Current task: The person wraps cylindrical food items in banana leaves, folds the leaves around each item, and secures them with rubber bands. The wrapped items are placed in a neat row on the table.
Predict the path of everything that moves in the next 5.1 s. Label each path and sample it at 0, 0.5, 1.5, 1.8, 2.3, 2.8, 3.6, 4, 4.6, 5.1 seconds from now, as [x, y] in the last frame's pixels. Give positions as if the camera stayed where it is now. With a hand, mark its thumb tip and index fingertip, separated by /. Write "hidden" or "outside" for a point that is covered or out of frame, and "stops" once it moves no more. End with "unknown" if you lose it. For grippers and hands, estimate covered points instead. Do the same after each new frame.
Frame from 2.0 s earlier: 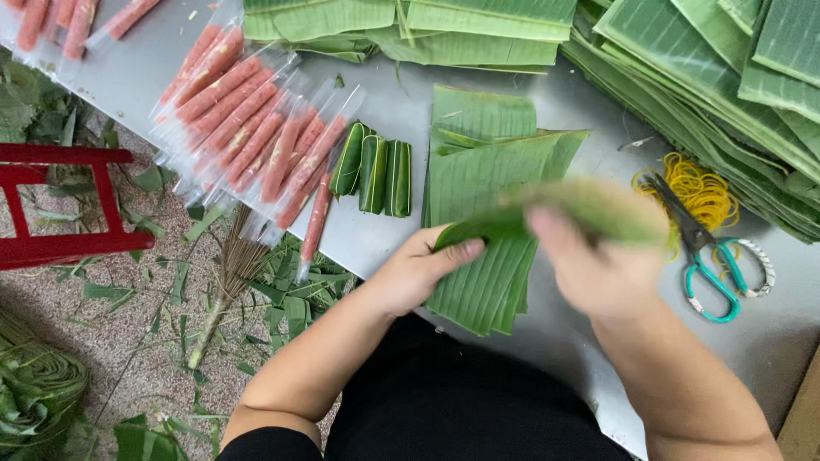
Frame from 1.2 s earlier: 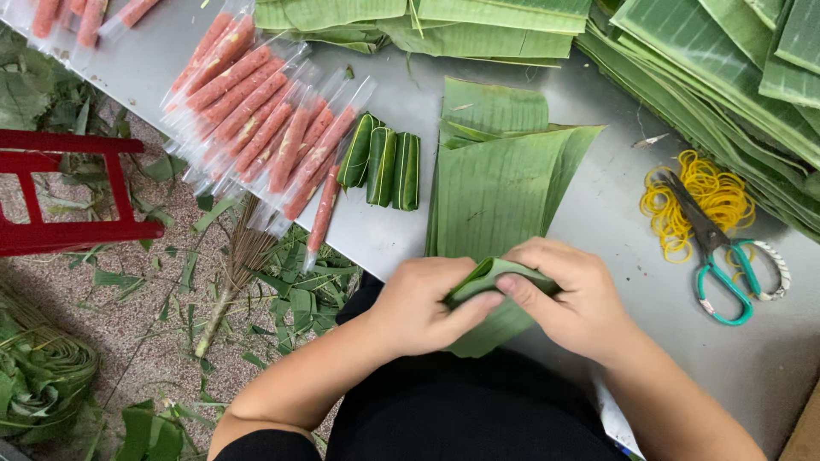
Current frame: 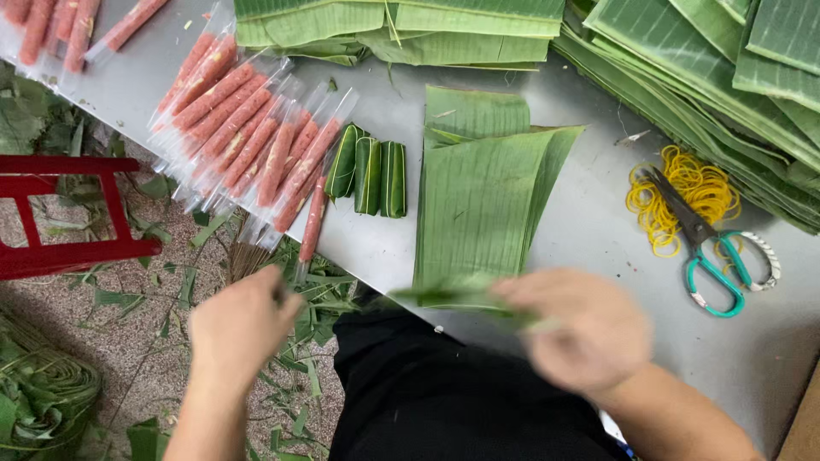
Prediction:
banana leaf wrapper rolled into a parcel: [468, 301] [464, 227] [484, 239] [491, 235] [488, 222] [489, 207] [473, 253] [478, 242] [477, 220] [483, 187]
pink meat stick in plastic sleeve: [313, 223] [320, 209] [493, 264] [505, 254] hidden hidden hidden hidden hidden hidden
left hand: [291, 295]/[276, 296] [320, 239]/[295, 211] [428, 265]/[425, 270] [455, 272]/[453, 257] [463, 253]/[475, 228] [471, 236]/[484, 208] [447, 302]/[457, 285] [455, 259]/[461, 241] [467, 235]/[471, 210] [473, 209]/[477, 161]
right hand: [526, 304]/[526, 310] [461, 289]/[440, 271] [498, 278]/[517, 285] [491, 288]/[501, 275] [502, 261]/[504, 246] [507, 243]/[502, 221] [500, 312]/[491, 264] [489, 281]/[492, 256] [490, 251]/[486, 226] [500, 210]/[495, 179]

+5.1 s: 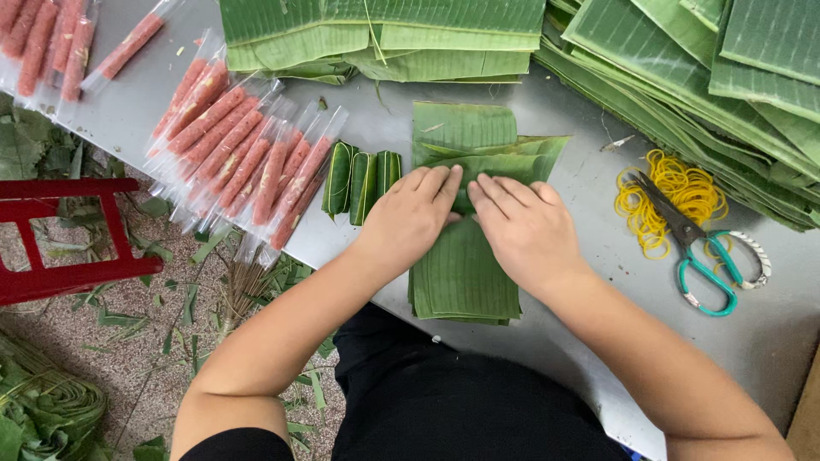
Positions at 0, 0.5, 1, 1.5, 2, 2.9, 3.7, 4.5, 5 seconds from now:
banana leaf wrapper rolled into a parcel: [464, 195] [469, 265] [464, 274] [467, 296] [480, 308] [504, 330] [495, 277] [463, 256] [446, 248]
yellow rubber band: hidden hidden hidden hidden hidden hidden [515, 291] [487, 282] [500, 272]
left hand: [455, 217]/[456, 170] [480, 286]/[485, 243] [476, 306]/[469, 228] [471, 316]/[474, 248] [449, 308]/[500, 324] [503, 362]/[504, 279] [458, 327]/[517, 239] [465, 314]/[455, 201] [479, 288]/[416, 197]
right hand: [480, 217]/[474, 187] [496, 255]/[473, 215] [470, 328]/[466, 262] [473, 314]/[461, 266] [464, 319]/[462, 297] [515, 289]/[485, 279] [523, 270]/[520, 271] [486, 332]/[500, 332] [589, 296]/[540, 285]

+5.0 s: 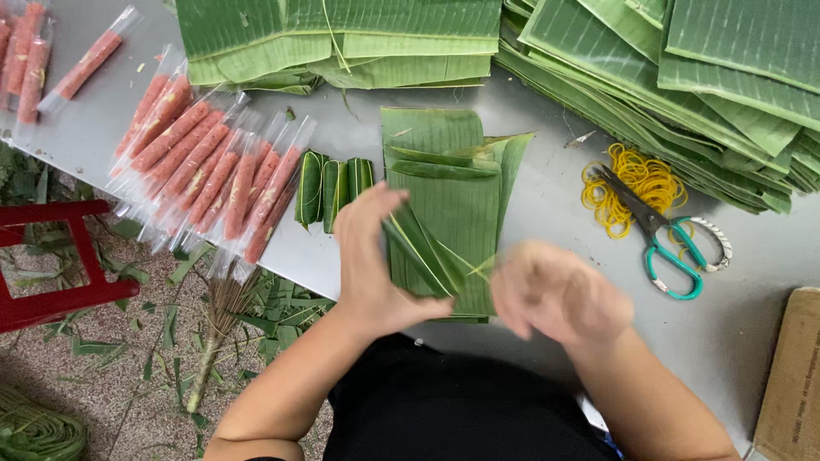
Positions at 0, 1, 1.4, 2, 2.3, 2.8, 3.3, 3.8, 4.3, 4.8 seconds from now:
banana leaf wrapper rolled into a parcel: [420, 250] [415, 329] [335, 193] [327, 198] stops
banana leaf wrapper rolled into a parcel: hidden outside outside outside [522, 72] [578, 167] [547, 122] [437, 72] [639, 174] [516, 243]
yellow rubber band: [474, 270] [420, 325] hidden hidden hidden hidden hidden hidden hidden hidden
left hand: [456, 287]/[388, 201] [400, 386]/[439, 260] [330, 258]/[332, 184] [349, 129]/[380, 95] [498, 106]/[499, 73] [485, 101]/[479, 94] [536, 160]/[541, 146] [415, 67]/[426, 65] [492, 224]/[481, 225] [309, 330]/[245, 265]
right hand: [559, 288]/[513, 281] [467, 279]/[456, 287] [416, 51]/[428, 6] [481, 86]/[481, 58] [597, 171]/[632, 122] [619, 276]/[593, 259] [543, 199]/[599, 134] [514, 246]/[554, 252] [652, 168]/[651, 150] [529, 207]/[526, 171]

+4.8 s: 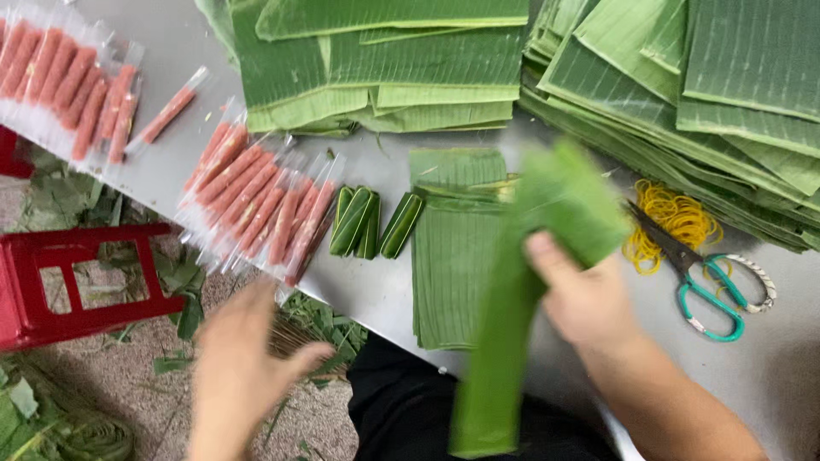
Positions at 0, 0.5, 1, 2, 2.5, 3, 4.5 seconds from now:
pink meat stick in plastic sleeve: [306, 250] [306, 250] [306, 250] [458, 291] [463, 298] hidden hidden
banana leaf wrapper rolled into a parcel: [525, 275] [437, 337] [456, 339] [467, 274] [466, 271] [464, 269] [472, 271]
left hand: [324, 346]/[270, 280] [434, 285]/[465, 288] [456, 350]/[441, 342] [418, 286]/[431, 282] [448, 325]/[439, 298] [461, 309]/[461, 287] [462, 289]/[459, 270]
right hand: [541, 240]/[538, 205] [446, 412]/[431, 344] [471, 339]/[459, 320] [492, 309]/[488, 310] [481, 329]/[477, 299] [483, 312]/[483, 290] [482, 289]/[482, 265]

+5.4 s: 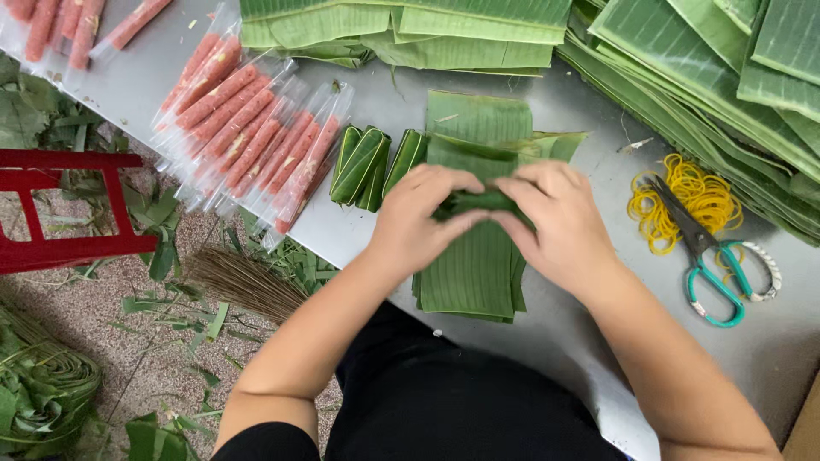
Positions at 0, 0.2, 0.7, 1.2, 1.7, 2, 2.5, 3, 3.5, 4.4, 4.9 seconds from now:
banana leaf wrapper rolled into a parcel: [479, 202] [489, 258] [467, 252] [487, 261] [494, 305] [490, 291] [504, 304] [500, 293] [488, 285] [439, 261] [455, 257]
yellow rubber band: hidden hidden hidden hidden hidden hidden hidden [645, 187] [522, 259] [489, 271] [460, 264]
left hand: [480, 215]/[475, 180] [491, 273]/[495, 230] [482, 260]/[479, 234] [475, 316]/[479, 226] [467, 307]/[515, 277] [476, 317]/[496, 250] [485, 345]/[515, 262] [503, 337]/[492, 242] [474, 358]/[509, 236] [464, 293]/[407, 212] [475, 304]/[437, 210]
right hand: [498, 219]/[499, 182] [510, 265]/[503, 197] [485, 302]/[477, 260] [488, 313]/[483, 247] [484, 309]/[479, 292] [492, 309]/[486, 281] [528, 270]/[516, 263] [642, 191]/[651, 198] [531, 264]/[522, 262] [608, 275]/[516, 290] [469, 305]/[453, 264]

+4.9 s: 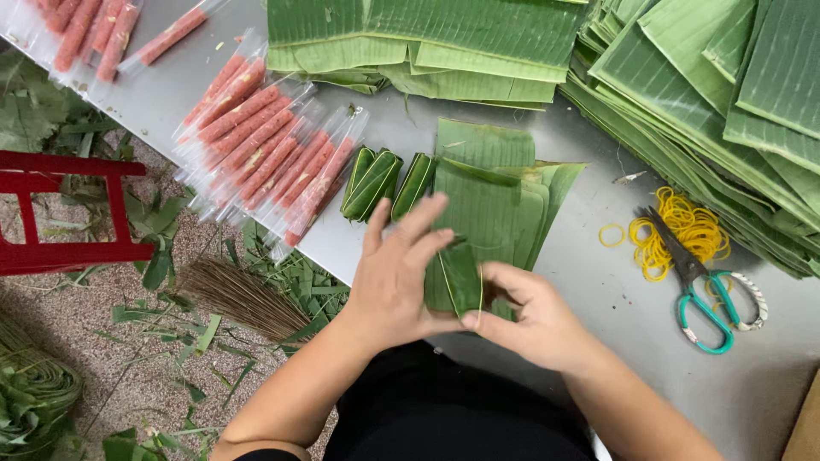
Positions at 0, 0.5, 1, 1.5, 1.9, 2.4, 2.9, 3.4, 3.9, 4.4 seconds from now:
banana leaf wrapper rolled into a parcel: [460, 278] [437, 311] [393, 185] stops
yellow rubber band: [464, 284] [445, 309] hidden hidden hidden hidden hidden hidden hidden hidden
bunch of banana leaf pieces: hidden outside [475, 43] [447, 108] [426, 160] [398, 259] outside [331, 294] [359, 245] [68, 252]
broad banana leaf piece: hidden hidden hidden hidden hidden [555, 234] [640, 244] hidden hidden hidden
broad banana leaf piece: hidden hidden hidden hidden hidden hidden hidden hidden [474, 263] [575, 149]
left hand: [478, 324]/[446, 232] [427, 355]/[449, 244] [422, 230]/[413, 159] [452, 242]/[457, 181] [384, 191]/[381, 160] [378, 258]/[365, 211] outside [296, 300]/[274, 233] [370, 275]/[348, 232] [92, 220]/[81, 221]
right hand: [471, 325]/[456, 284] [495, 245]/[485, 253] outside unknown

